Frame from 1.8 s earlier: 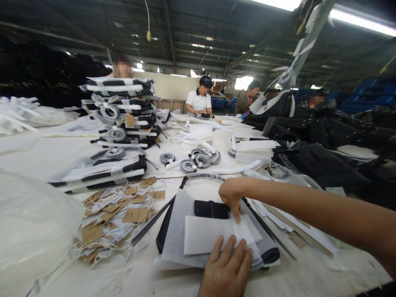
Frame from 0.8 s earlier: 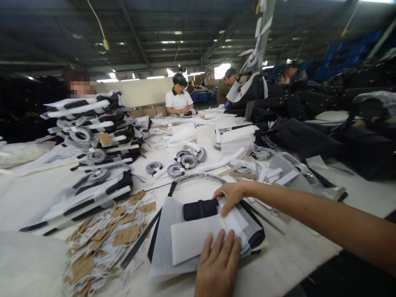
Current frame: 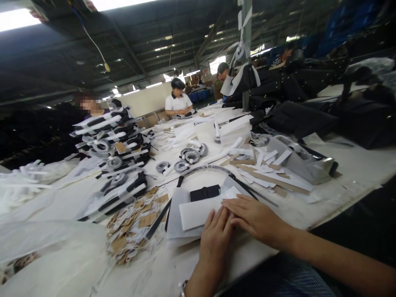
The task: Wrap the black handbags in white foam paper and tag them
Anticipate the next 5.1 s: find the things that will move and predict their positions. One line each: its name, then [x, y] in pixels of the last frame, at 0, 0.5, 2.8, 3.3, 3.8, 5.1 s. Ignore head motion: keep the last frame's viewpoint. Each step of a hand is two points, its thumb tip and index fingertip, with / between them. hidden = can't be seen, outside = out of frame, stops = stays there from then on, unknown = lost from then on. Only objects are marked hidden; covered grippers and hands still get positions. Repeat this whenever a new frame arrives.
black handbag wrapped in white foam: [207, 212] [207, 206] hidden hidden hidden [192, 200]
clear plastic strip: [231, 196] [233, 197] hidden hidden hidden [206, 179]
left hand: [230, 225]/[235, 211] [185, 233]/[197, 218] unknown
right hand: [230, 217]/[220, 204] [237, 225]/[223, 212] [289, 179]/[284, 175] [300, 180]/[286, 170] [307, 164]/[298, 161] [234, 231]/[225, 218]

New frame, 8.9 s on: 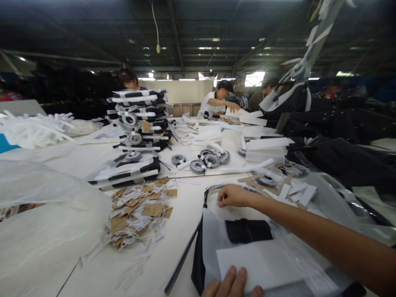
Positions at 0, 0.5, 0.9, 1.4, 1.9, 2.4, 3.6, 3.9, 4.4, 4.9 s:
black handbag wrapped in white foam: hidden hidden hidden [264, 265] [263, 263] [265, 264] [257, 260] [255, 258] [257, 254] [250, 247]
clear plastic strip: hidden hidden hidden [309, 257] [306, 265] [308, 267] [305, 272] [304, 273] [301, 259] [293, 255]
clear plastic strip: [213, 205] [214, 198] [214, 198] [223, 229] [226, 242] [235, 250] [237, 257] [236, 255] [233, 248] [233, 247]
right hand: [221, 207]/[218, 206] [214, 192]/[214, 192] [214, 195]/[212, 196] [227, 230]/[224, 232] [235, 264]/[226, 262] [251, 291]/[238, 281] [236, 233]/[228, 221] [228, 229]/[221, 229] [223, 217]/[220, 223] [214, 219]/[220, 227]

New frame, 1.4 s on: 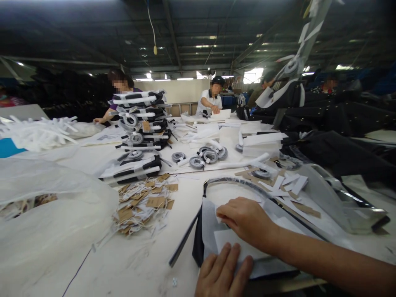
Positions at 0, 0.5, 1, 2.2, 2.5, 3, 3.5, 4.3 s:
black handbag wrapped in white foam: [254, 241] [252, 238] [254, 239] [249, 239] [247, 237] [249, 234] [243, 229] [247, 228]
clear plastic strip: [291, 231] [288, 237] [289, 238] [287, 244] [287, 245] [285, 234] [279, 231] [284, 224]
clear plastic strip: [219, 214] [221, 223] [229, 229] [232, 237] [231, 235] [228, 230] [228, 230] outside
left hand: [241, 271]/[251, 258] [242, 273]/[248, 261] [235, 276]/[243, 261] [233, 279]/[245, 264] [235, 271]/[245, 263] [236, 267]/[244, 260] [238, 266]/[247, 256] [238, 270]/[247, 254]
right hand: [223, 215]/[220, 217] [228, 239]/[221, 240] [241, 258]/[231, 252] [231, 219]/[225, 209] [225, 215]/[219, 216] [220, 205]/[218, 211] [212, 207]/[218, 215] outside/[257, 294]

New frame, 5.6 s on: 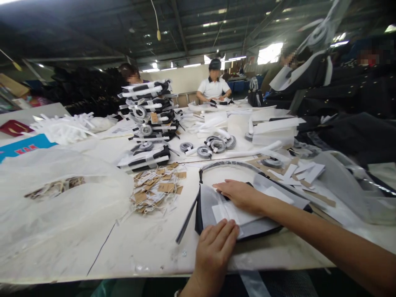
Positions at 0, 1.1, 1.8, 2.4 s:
clear plastic strip: [275, 195] [279, 205] [278, 204] [269, 196]
clear plastic strip: [252, 282] [254, 288] [247, 248] [228, 218]
right hand: [222, 193]/[210, 188] outside [256, 236]/[235, 234] [222, 213]/[225, 205]

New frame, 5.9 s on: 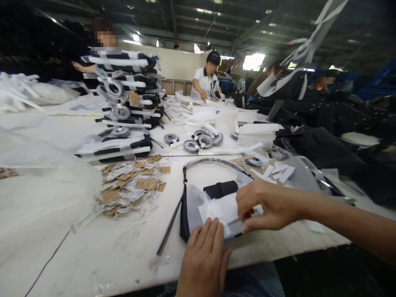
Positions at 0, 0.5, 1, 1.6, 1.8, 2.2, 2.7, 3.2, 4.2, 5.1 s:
clear plastic strip: [260, 202] [257, 205] [254, 202] [252, 198] [255, 200] [260, 203] [259, 201] [257, 201] [258, 203] [260, 205]
left hand: [229, 249]/[224, 224] [228, 248]/[223, 225] [220, 238]/[222, 226] [216, 232]/[221, 226] [217, 232]/[223, 228] [221, 231]/[222, 227] [221, 230]/[222, 229] [223, 234]/[222, 228] stops
right hand: [244, 234]/[248, 228] [213, 213]/[216, 205] [210, 211]/[210, 201] [206, 202]/[206, 189] [199, 191]/[203, 184] [205, 188]/[202, 184] [205, 191]/[202, 193] [205, 198]/[206, 191] [201, 189]/[201, 191] [208, 210]/[201, 194]

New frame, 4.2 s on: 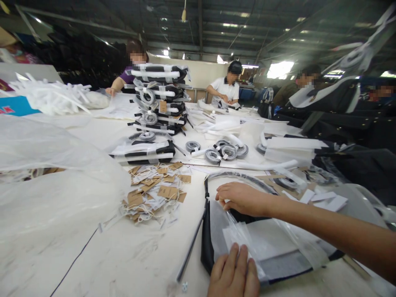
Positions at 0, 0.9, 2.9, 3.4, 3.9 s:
black handbag wrapped in white foam: [263, 238] [258, 239] [219, 198] [252, 227] [262, 207]
clear plastic strip: [306, 244] [307, 246] hidden [302, 237] hidden
right hand: [225, 208]/[225, 210] [233, 235]/[223, 213] unknown

